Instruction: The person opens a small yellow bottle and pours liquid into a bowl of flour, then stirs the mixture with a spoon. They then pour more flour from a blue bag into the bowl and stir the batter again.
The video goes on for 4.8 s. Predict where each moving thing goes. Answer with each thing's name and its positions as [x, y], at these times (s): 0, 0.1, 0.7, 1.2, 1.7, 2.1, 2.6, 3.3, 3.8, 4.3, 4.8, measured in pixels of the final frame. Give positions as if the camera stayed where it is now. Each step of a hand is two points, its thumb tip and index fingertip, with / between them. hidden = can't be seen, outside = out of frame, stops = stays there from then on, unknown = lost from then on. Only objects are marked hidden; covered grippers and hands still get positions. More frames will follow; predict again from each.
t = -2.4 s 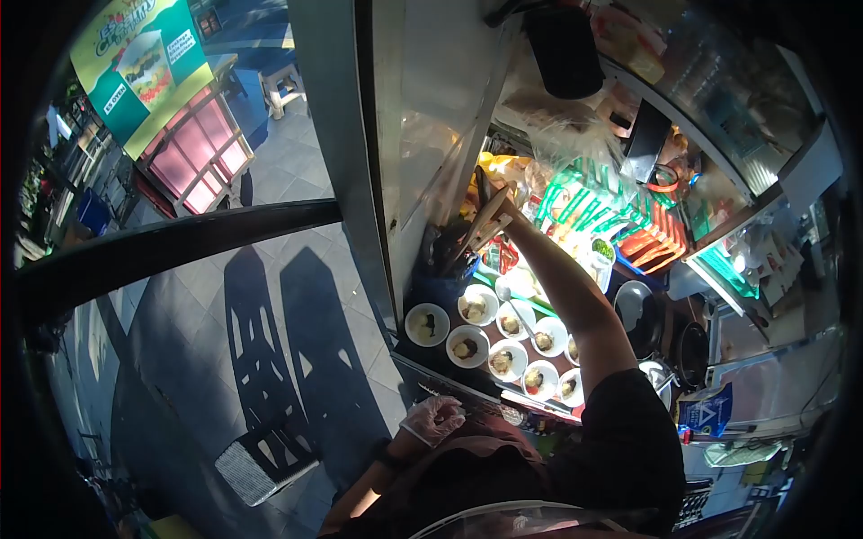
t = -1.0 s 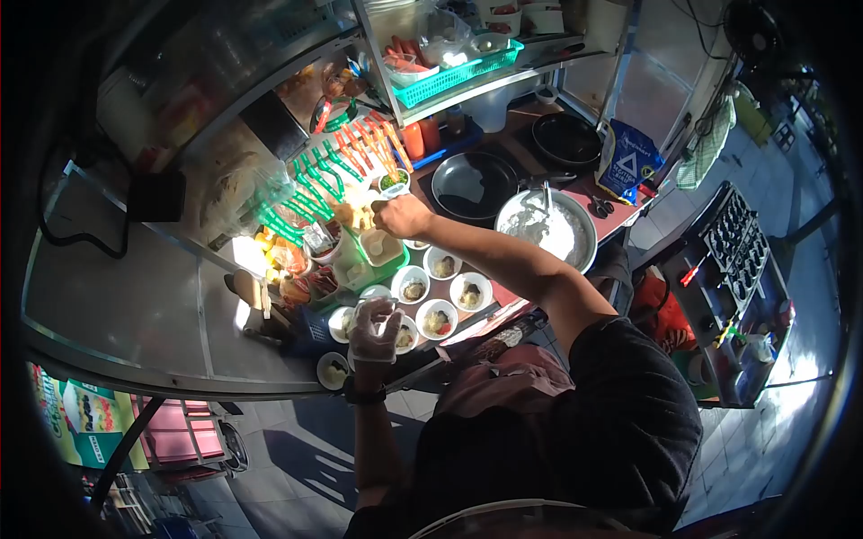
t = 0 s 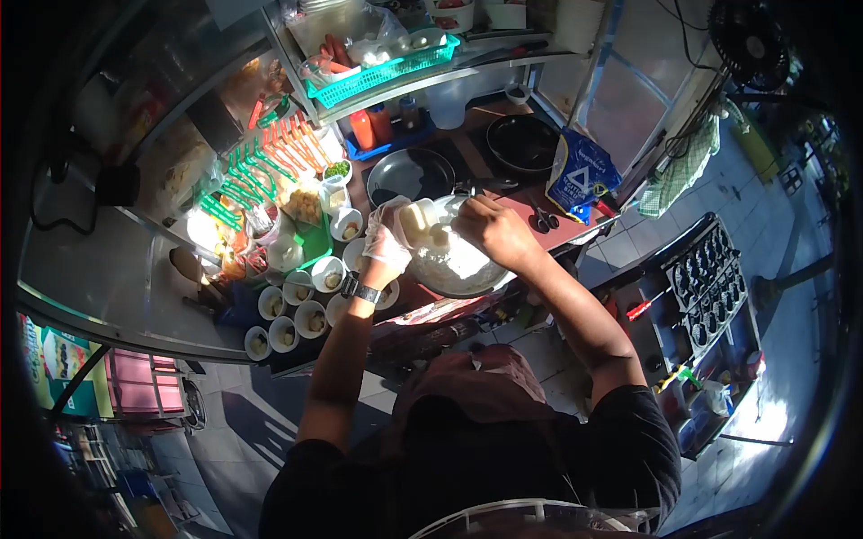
square white plastic seasoning container: [417, 220] [422, 225] [418, 207] [441, 197] [462, 201] [459, 214] [443, 213] [419, 201] [422, 192] [402, 207] [308, 221]
metal spoon: [446, 220] [443, 219] [436, 212] [467, 196] [490, 200] [479, 216] [462, 220] [424, 212] [427, 200] [396, 207] hidden
left hand: [424, 238]/[409, 205] [431, 240]/[416, 207] [429, 216]/[413, 185] [447, 211]/[440, 175] [463, 216]/[463, 177] [460, 230]/[455, 193] [440, 220]/[435, 191] [410, 215]/[408, 181] [420, 209]/[413, 173] [403, 236]/[386, 191] [317, 224]/[306, 206]
right hand: [467, 230]/[463, 224] [463, 226]/[462, 220] [452, 217]/[452, 213] [486, 206]/[486, 200] [507, 216]/[506, 205] [499, 236]/[497, 225] [479, 241]/[476, 229] [436, 227]/[436, 220] [446, 216]/[447, 213] [405, 222]/[398, 189] [454, 192]/[462, 181]

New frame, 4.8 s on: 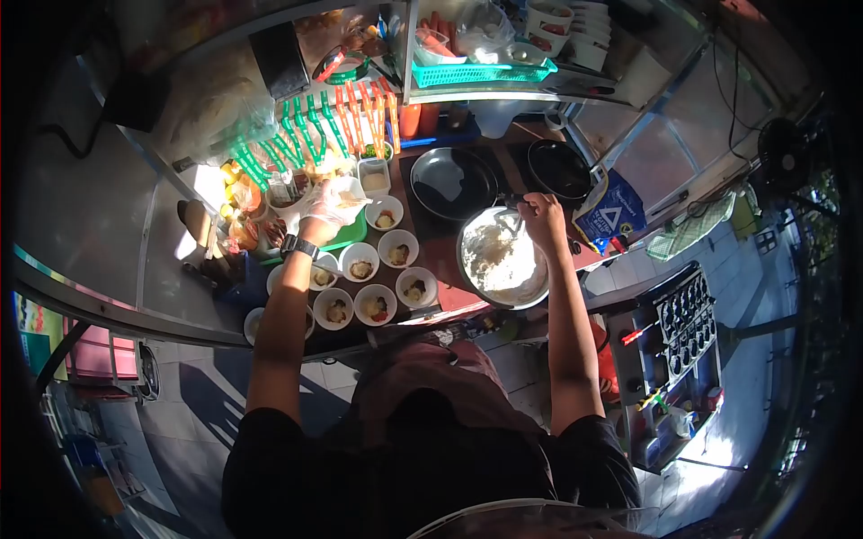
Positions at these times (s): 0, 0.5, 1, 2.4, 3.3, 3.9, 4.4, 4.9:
square white plastic seasoning container: [345, 199] [340, 216] stops
metal whisk: [516, 232] [517, 231] [526, 240] [534, 236] [521, 253] [522, 242] stops
left hand: [361, 205]/[352, 183] [339, 239]/[329, 218] [409, 248]/[397, 223] [469, 273]/[461, 248] [463, 261]/[456, 236] [468, 275]/[455, 243] [464, 262]/[459, 236] [465, 263]/[460, 237]
right hand: [519, 206]/[526, 198] [519, 208]/[529, 210] [538, 201]/[534, 211] [542, 195]/[536, 207] [528, 210]/[524, 223] [526, 199]/[522, 212] [525, 202]/[521, 217] [529, 207]/[521, 220]

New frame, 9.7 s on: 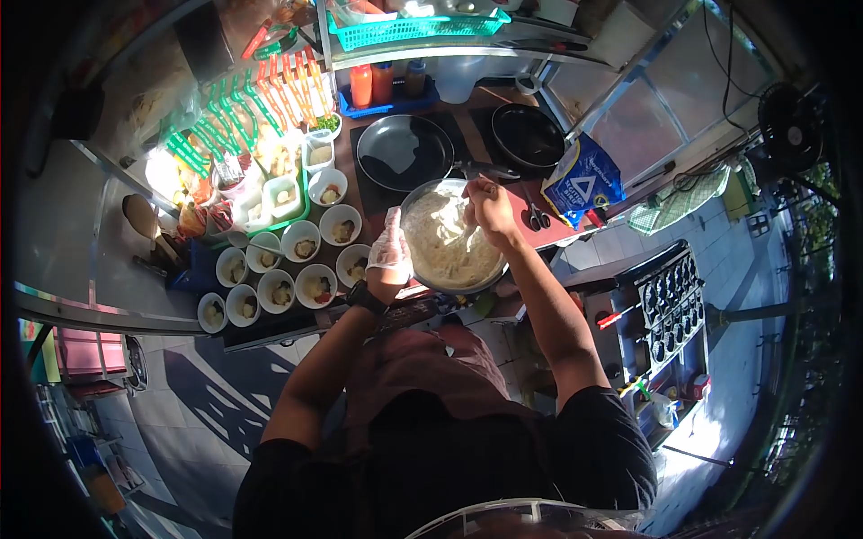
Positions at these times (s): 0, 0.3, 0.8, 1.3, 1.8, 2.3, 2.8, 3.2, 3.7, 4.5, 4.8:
metal whisk: [467, 220] [470, 222] [461, 211] [464, 193] [475, 213] [473, 215] [473, 214] [459, 214] [466, 209] [473, 204] [470, 201]
right hand: [471, 181]/[467, 198] [475, 177]/[469, 194] [470, 178]/[463, 194] [478, 140]/[469, 156] [487, 164]/[478, 180] [480, 169]/[473, 184] [478, 170]/[473, 185] [465, 176]/[458, 192] [475, 167]/[468, 180] stops

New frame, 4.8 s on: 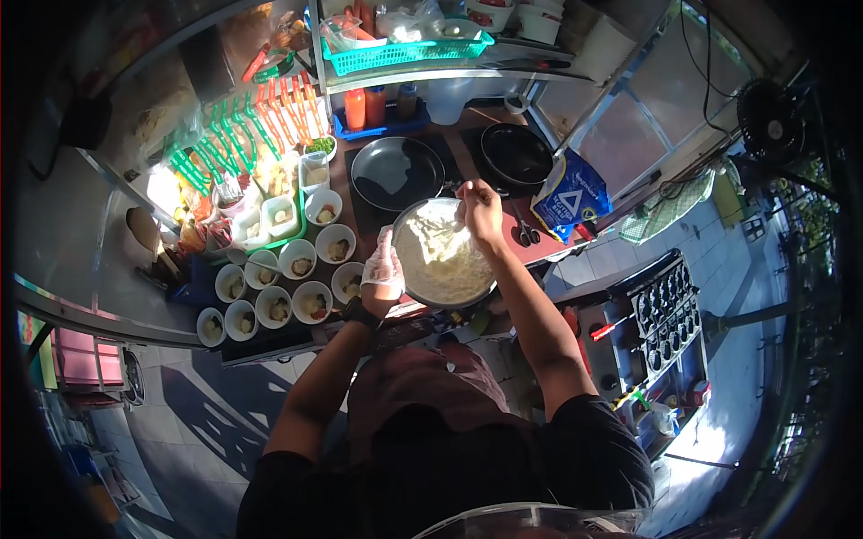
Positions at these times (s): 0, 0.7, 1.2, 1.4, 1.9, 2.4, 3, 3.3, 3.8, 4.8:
metal whisk: [458, 218] [453, 241] [446, 226] [460, 222] [444, 237] [449, 225] [439, 242] [438, 239] [452, 226] [468, 227]
left hand: [391, 255]/[389, 227] [394, 258]/[391, 229] [378, 283]/[371, 264] [378, 333]/[383, 325] [333, 408]/[329, 404] [371, 412]/[373, 415] [405, 462]/[407, 466] [360, 426]/[364, 429] [339, 390]/[340, 393] [339, 397]/[340, 399]
right hand: [467, 180]/[458, 195] [453, 200]/[449, 214] [452, 184]/[444, 197] [460, 177]/[455, 189] [435, 194]/[431, 209] [448, 176]/[441, 190] [436, 202]/[432, 214] [438, 210]/[434, 219] [459, 191]/[450, 204] [480, 185]/[470, 199]

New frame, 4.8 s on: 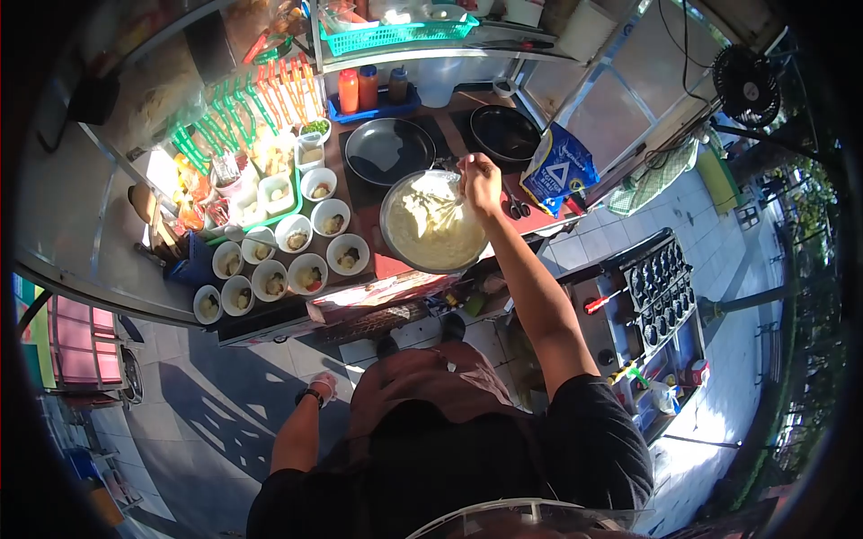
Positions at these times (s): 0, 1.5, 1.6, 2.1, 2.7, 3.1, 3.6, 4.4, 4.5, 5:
left hand: [336, 378]/[336, 381] [346, 321]/[343, 323] [349, 319]/[346, 321] [351, 347]/[348, 346] [357, 366]/[359, 363] [352, 370]/[353, 368] [355, 339]/[356, 339] [356, 363]/[353, 361] [350, 368]/[346, 366] [388, 333]/[388, 334]
right hand: [468, 154]/[459, 167] [469, 169]/[460, 187] [482, 158]/[472, 173] [468, 160]/[462, 177] [470, 158]/[467, 168] [562, 303]/[553, 317] [602, 353]/[594, 361] [590, 303]/[597, 311] [581, 313]/[583, 321] [491, 188]/[493, 182]

